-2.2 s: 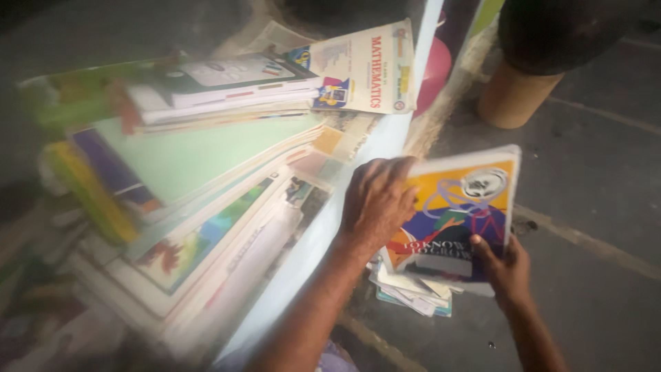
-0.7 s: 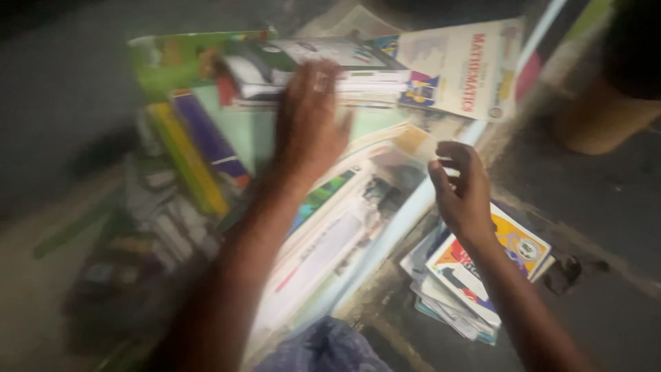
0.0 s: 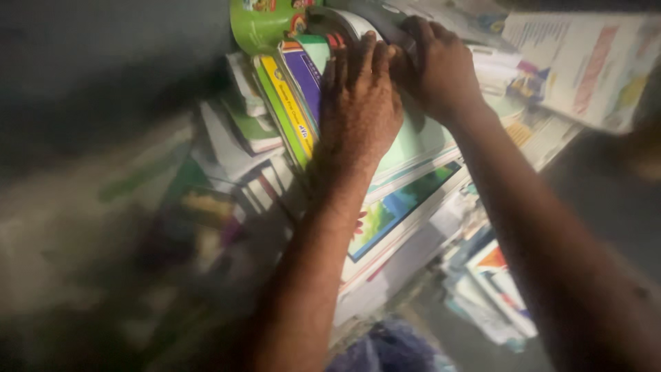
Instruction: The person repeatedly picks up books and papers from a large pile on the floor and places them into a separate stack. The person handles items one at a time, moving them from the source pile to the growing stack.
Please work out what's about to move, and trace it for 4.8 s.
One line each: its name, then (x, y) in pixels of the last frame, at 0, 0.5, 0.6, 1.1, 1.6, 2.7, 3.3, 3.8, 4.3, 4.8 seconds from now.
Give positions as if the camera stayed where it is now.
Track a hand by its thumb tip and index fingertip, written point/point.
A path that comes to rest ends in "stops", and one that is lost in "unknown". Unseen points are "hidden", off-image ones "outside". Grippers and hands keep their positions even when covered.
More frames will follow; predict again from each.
green Social Science textbook: (444, 31) (410, 21) (419, 23) (446, 53) (451, 52) (451, 52) (468, 65) outside (653, 232) (552, 312)
left hand: (388, 87)/(383, 45) (386, 84)/(369, 44) (387, 82)/(369, 44) (391, 98)/(418, 63) (389, 95)/(420, 66) (406, 94)/(430, 64) (437, 112)/(392, 16) (448, 119)/(425, 57) (563, 193)/(518, 201) (499, 257)/(486, 259)
right hand: (396, 55)/(406, 29) (410, 41)/(420, 35) (422, 46)/(429, 40) (437, 119)/(440, 102) (417, 220)/(428, 186) (422, 168)/(455, 102) (506, 140)/(507, 108) outside outside (597, 317)/(575, 310)

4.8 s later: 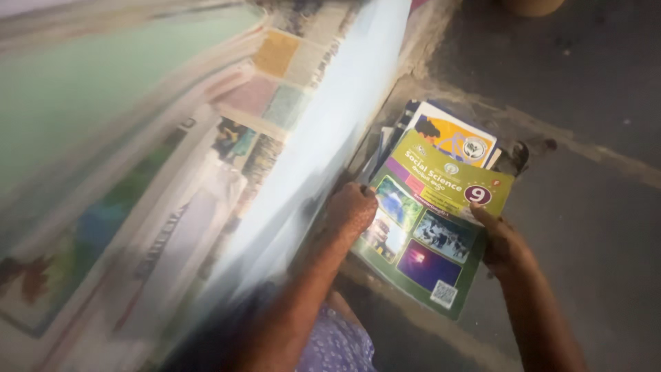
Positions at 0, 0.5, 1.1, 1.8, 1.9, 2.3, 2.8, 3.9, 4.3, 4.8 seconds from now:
green Social Science textbook: (434, 222) (438, 188) (429, 232) stops
blue robot notebook: outside outside outside outside outside outside outside (12, 15) outside (550, 43)
left hand: (371, 188)/(364, 192) (400, 190)/(386, 168) (276, 123)/(256, 89) outside (5, 101)/outside outside outside outside (153, 93)/outside (372, 116)/(351, 114)
right hand: (474, 207)/(460, 205) (470, 180)/(475, 171) (316, 151)/(317, 127) outside outside outside outside (167, 118)/(117, 48) (352, 77)/(352, 52) outside

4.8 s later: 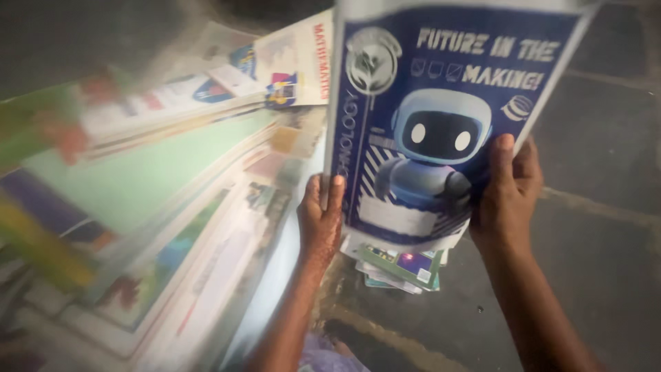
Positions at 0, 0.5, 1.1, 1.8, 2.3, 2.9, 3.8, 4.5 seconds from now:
blue robot notebook: (434, 129) (428, 224) (424, 209) (402, 221) (388, 216) stops
cream Mathematics book: (289, 62) (289, 62) (289, 62) (289, 62) (289, 62) (301, 69) (347, 113) (429, 178)
left hand: (343, 181)/(331, 182) (369, 230)/(366, 237) (383, 227)/(361, 207) (375, 218)/(354, 194) (318, 163)/(302, 134) (317, 171)/(301, 144) (321, 174)/(306, 136) (390, 233)/(394, 207)
right hand: (507, 139)/(497, 126) (468, 212)/(476, 208) (465, 207)/(470, 202) (393, 208)/(397, 203) (365, 136)/(373, 132) (352, 97)/(358, 95) (363, 154)/(363, 145) (432, 209)/(426, 200)

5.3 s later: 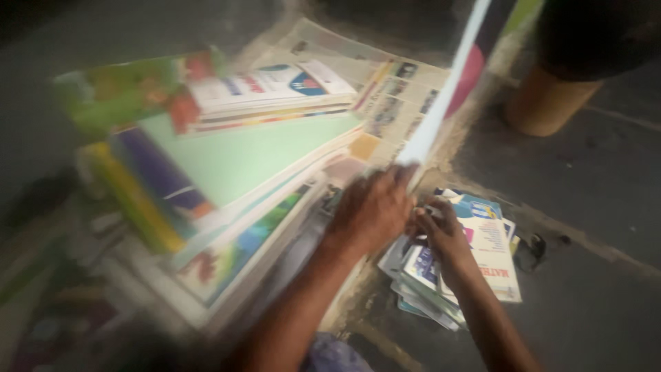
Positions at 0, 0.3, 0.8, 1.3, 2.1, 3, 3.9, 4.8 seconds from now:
white book with red Telugu title: (268, 88) (268, 88) (268, 88) (268, 88) (286, 87) (321, 126) (461, 198) (470, 245)
left hand: (409, 200)/(408, 164) (271, 120)/(248, 89) (261, 135)/(232, 109) (260, 135)/(233, 110) (238, 124)/(202, 98) (277, 158)/(269, 119) (420, 198)/(400, 176) (429, 284)/(409, 255)
right hand: (420, 215)/(421, 203) (309, 213)/(304, 194) (174, 360)/(175, 354) (212, 323)/(217, 338) (247, 122)/(247, 103) (329, 174)/(333, 176) (482, 229)/(484, 216) (483, 273)/(494, 265)

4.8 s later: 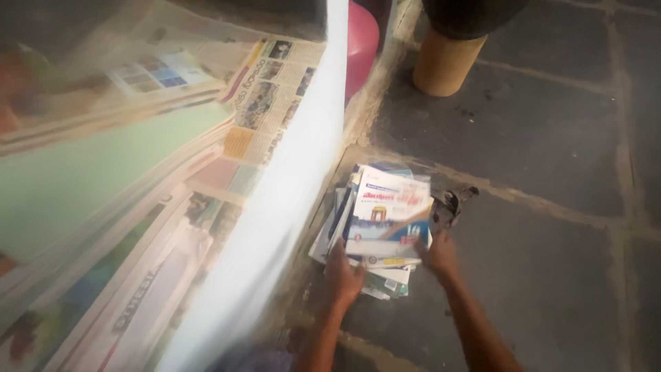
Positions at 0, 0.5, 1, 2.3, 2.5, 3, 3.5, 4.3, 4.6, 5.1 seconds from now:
purple and cream book with red stripe: (119, 88) (119, 88) (119, 88) (119, 88) (112, 87) (111, 109) (135, 134) (270, 184) (325, 180) (393, 194)
left hand: (363, 261)/(339, 237) (362, 285)/(355, 259) (366, 264)/(356, 239) (71, 195)/outside (65, 195)/outside (49, 182)/(2, 145) (71, 206)/(32, 163) (241, 284)/(234, 247) (291, 240)/(241, 215) (350, 229)/(339, 214)
right hand: (410, 236)/(420, 225) (361, 285)/(373, 253) (366, 268)/(365, 250) (20, 142)/(8, 105) (30, 137)/(41, 122) (85, 169)/(105, 155) (162, 174)/(173, 180) (333, 216)/(333, 207) (376, 217)/(376, 201) (425, 228)/(428, 219)

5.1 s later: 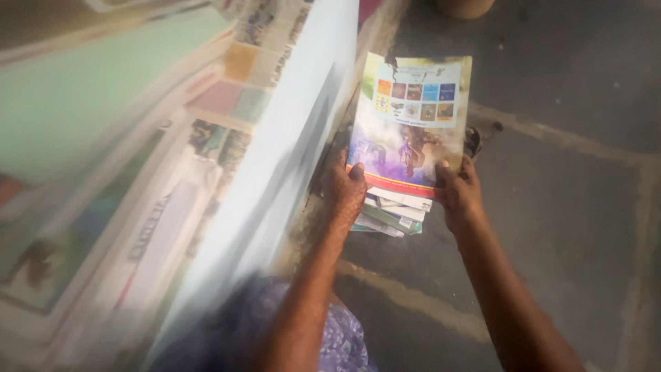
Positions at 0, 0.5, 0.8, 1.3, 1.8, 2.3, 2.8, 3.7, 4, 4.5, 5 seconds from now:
purple and cream book with red stripe: (410, 124) (410, 141) (400, 149) (401, 144) (382, 158) stops
brown book with orange stripe: (83, 23) (83, 23) (83, 23) (83, 23) (83, 23) (83, 23) (83, 23) outside outside (192, 42) (299, 68)
left hand: (359, 164)/(347, 148) (362, 179)/(358, 167) (363, 191)/(346, 172) (367, 212)/(352, 192) (375, 204)/(365, 183) (360, 154)/(343, 132) (47, 49)/outside outside outside (81, 98)/(99, 72) (282, 149)/(292, 127)
right hand: (442, 163)/(446, 155) (434, 176)/(437, 169) (421, 183)/(444, 170) (391, 204)/(407, 183) (403, 209)/(407, 199) (374, 182)/(378, 159) (116, 124)/(100, 90) outside (6, 69)/(28, 64) (196, 125)/(202, 119) (371, 119)/(364, 101)

